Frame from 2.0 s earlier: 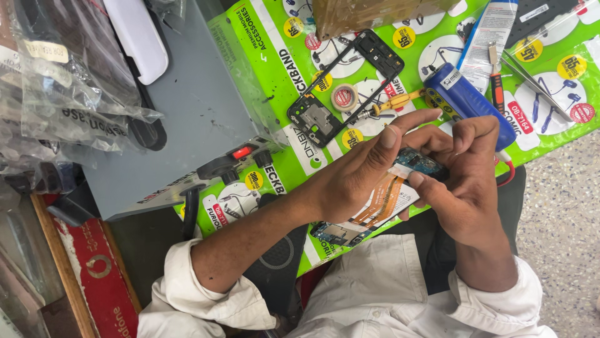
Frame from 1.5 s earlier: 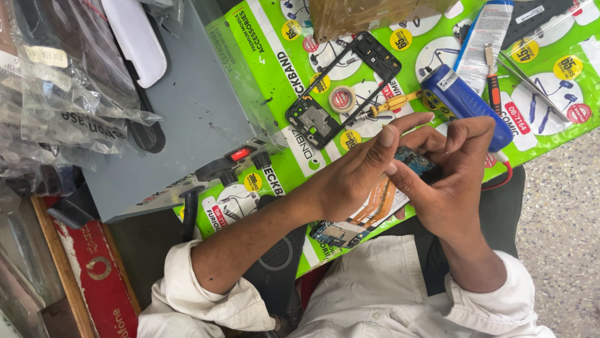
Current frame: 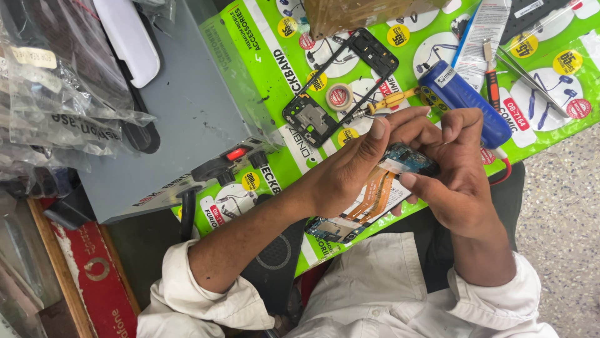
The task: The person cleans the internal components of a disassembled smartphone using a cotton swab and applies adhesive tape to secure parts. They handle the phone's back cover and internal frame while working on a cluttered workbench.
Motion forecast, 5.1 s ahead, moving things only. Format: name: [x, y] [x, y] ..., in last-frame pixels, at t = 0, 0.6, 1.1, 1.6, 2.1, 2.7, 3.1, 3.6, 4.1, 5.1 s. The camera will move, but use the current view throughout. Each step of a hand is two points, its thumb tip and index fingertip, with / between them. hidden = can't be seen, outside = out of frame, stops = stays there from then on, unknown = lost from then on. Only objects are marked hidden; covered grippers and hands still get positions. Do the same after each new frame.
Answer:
opened smartphone with orange flex cables: [373, 193] [371, 193] [462, 109] [342, 127] [323, 137] [335, 130] [318, 126] [338, 136] [374, 144] [375, 147]
left hand: [374, 125]/[430, 115] [371, 119]/[414, 114] [317, 78]/[389, 73] [330, 101]/[315, 27] [265, 79]/[322, 73] [259, 84]/[303, 41] [237, 90]/[319, 26] [317, 115]/[350, 61] [392, 137]/[368, 94] [395, 127]/[367, 91]
right hand: [406, 176]/[444, 133] [399, 173]/[442, 130] [531, 115]/[590, 89] [408, 156]/[431, 119] [385, 191]/[464, 178] [408, 160]/[469, 164] [383, 207]/[436, 158] outside/[527, 337] [397, 177]/[474, 161] [399, 163]/[476, 148]

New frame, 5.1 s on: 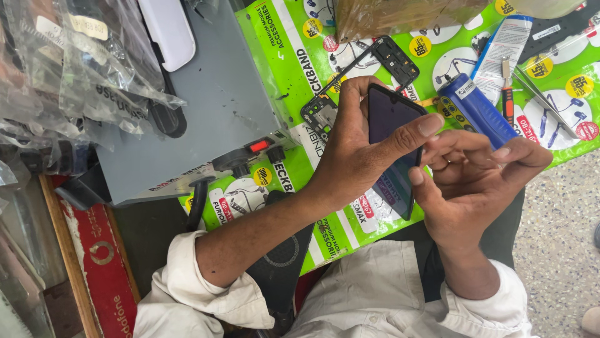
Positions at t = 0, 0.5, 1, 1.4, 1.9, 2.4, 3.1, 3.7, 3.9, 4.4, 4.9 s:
opened smartphone with orange flex cables: [396, 150] [391, 154] [390, 152] [392, 154] [388, 156] [376, 157] [355, 136] [365, 147] [380, 163] [400, 228] [382, 135]
black plastic phone frame: [358, 83] [358, 83] [358, 83] [358, 83] [358, 83] [358, 83] [358, 83] [358, 83] [358, 83] [357, 77] [514, 63]
left hand: [425, 130]/[394, 94] [422, 123]/[394, 89] [417, 122]/[392, 90] [420, 136]/[396, 94] [388, 115]/[394, 91] [330, 91]/[427, 87] [308, 74]/[372, 44] [323, 80]/[361, 58] [354, 89]/[393, 88] [422, 165]/[453, 195] [320, 82]/[366, 62]
right hand: [416, 168]/[494, 158] [406, 175]/[479, 165] [402, 175]/[476, 162] [400, 185]/[474, 182] [410, 178]/[492, 167] [477, 134]/[489, 131] [516, 119]/[498, 132] [439, 109]/[441, 113] [432, 94]/[418, 79] [465, 60]/[455, 51] [553, 121]/[561, 114]

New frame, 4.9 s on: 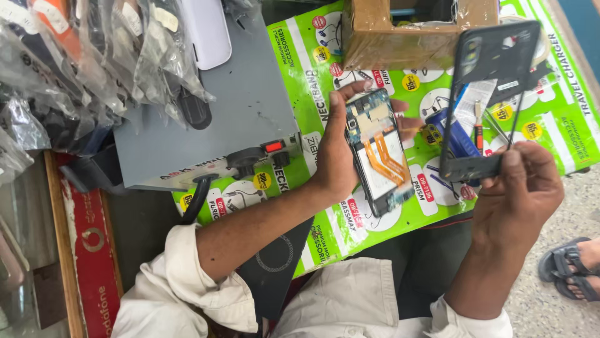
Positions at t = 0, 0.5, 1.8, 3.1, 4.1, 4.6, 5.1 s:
opened smartphone with orange flex cables: [379, 152] [371, 143] [409, 187] [415, 171] [419, 152] [412, 140] [421, 148]
black plastic phone frame: [489, 103] [375, 137] [439, 187] [455, 159] [463, 147] [466, 135] [495, 150]
left hand: [331, 100]/[370, 89] [313, 82]/[357, 84] [396, 202]/[420, 126] [410, 164]/[405, 144] [400, 127]/[384, 106] [382, 122]/[366, 105] [396, 146]/[372, 126]
right hand: [513, 155]/[519, 150] [421, 178]/[425, 168] [439, 197]/[435, 172] [428, 178]/[438, 166] [430, 173]/[450, 158] [459, 170]/[468, 154] [475, 177]/[479, 166]

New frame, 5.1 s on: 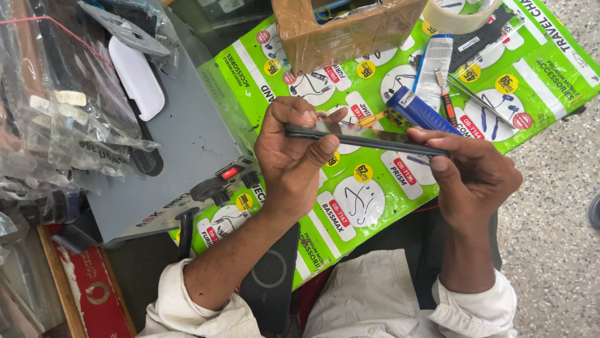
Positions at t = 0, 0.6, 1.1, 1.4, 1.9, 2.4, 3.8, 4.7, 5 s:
opened smartphone with orange flex cables: [367, 137] [367, 148] [360, 154] [366, 158] [375, 165] [364, 154] [366, 145] [368, 156] [375, 163]
black plastic phone frame: [367, 142] [367, 164] [358, 166] [365, 172] [373, 180] [364, 161] [365, 157] [370, 174] [379, 180]
left hand: [338, 143]/[310, 130] [361, 172]/[325, 152] [370, 177]/[335, 156] [381, 188]/[353, 156] [375, 197]/[358, 167] [361, 169]/[342, 148] [358, 173]/[335, 145] [378, 196]/[350, 160] [376, 195]/[349, 172]
right hand: [431, 151]/[436, 139] [408, 161]/[418, 148] [384, 167]/[394, 154] [380, 177]/[387, 154] [395, 184]/[398, 163] [401, 166]/[399, 152] [386, 165]/[413, 157] [401, 188]/[399, 177] [431, 170]/[410, 167]

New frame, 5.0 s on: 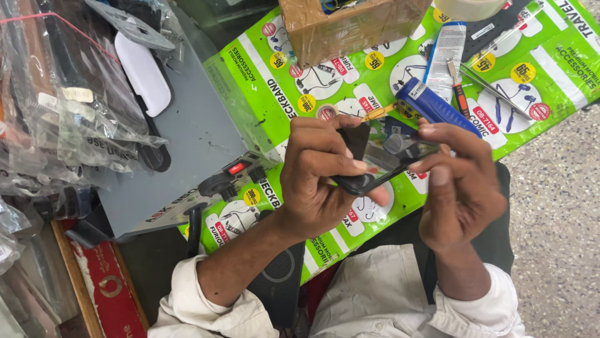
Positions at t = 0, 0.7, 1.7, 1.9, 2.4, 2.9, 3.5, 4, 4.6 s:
opened smartphone with orange flex cables: [384, 155] [371, 140] [388, 112] [410, 104] [409, 128] [347, 139] [370, 162] [372, 163] [381, 168]
black plastic phone frame: [388, 172] [369, 143] [334, 136] [319, 124] hidden hidden [317, 155] stops
left hand: [386, 188]/[357, 164] [330, 126]/[319, 108] [337, 141]/[297, 44] [329, 124]/[286, 51] [366, 167]/[360, 112] [355, 135]/[342, 103] [376, 153]/[366, 129] [375, 156]/[366, 126] [386, 168]/[372, 138]
right hand: [444, 161]/[421, 159] [452, 153]/[399, 135] [448, 144]/[388, 124] [480, 136]/[400, 115] [491, 160]/[398, 138] [414, 169]/[381, 172] [420, 181]/[413, 203] [417, 181]/[420, 170] [419, 186]/[425, 179]

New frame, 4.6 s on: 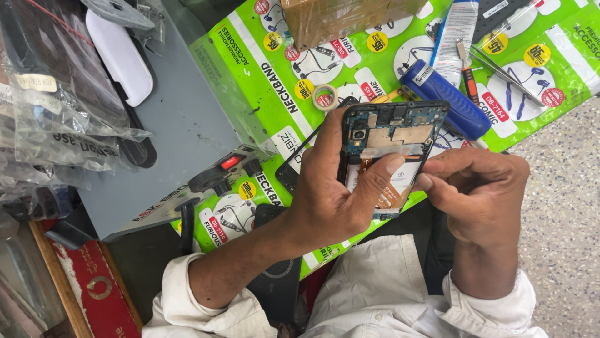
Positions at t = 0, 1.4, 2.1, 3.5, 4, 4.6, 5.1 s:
opened smartphone with orange flex cables: [387, 160] [399, 180] [395, 180] [389, 170] stops
left hand: [395, 162]/[379, 129] [408, 178]/[400, 144] [402, 172]/[399, 133] [416, 194]/[380, 118] [419, 192]/[383, 118] [420, 194]/[387, 122] [418, 194]/[380, 118]
right hand: [426, 178]/[432, 171] [444, 178]/[451, 158] [449, 176]/[447, 158] [430, 176]/[434, 163] [432, 175]/[435, 170] stops

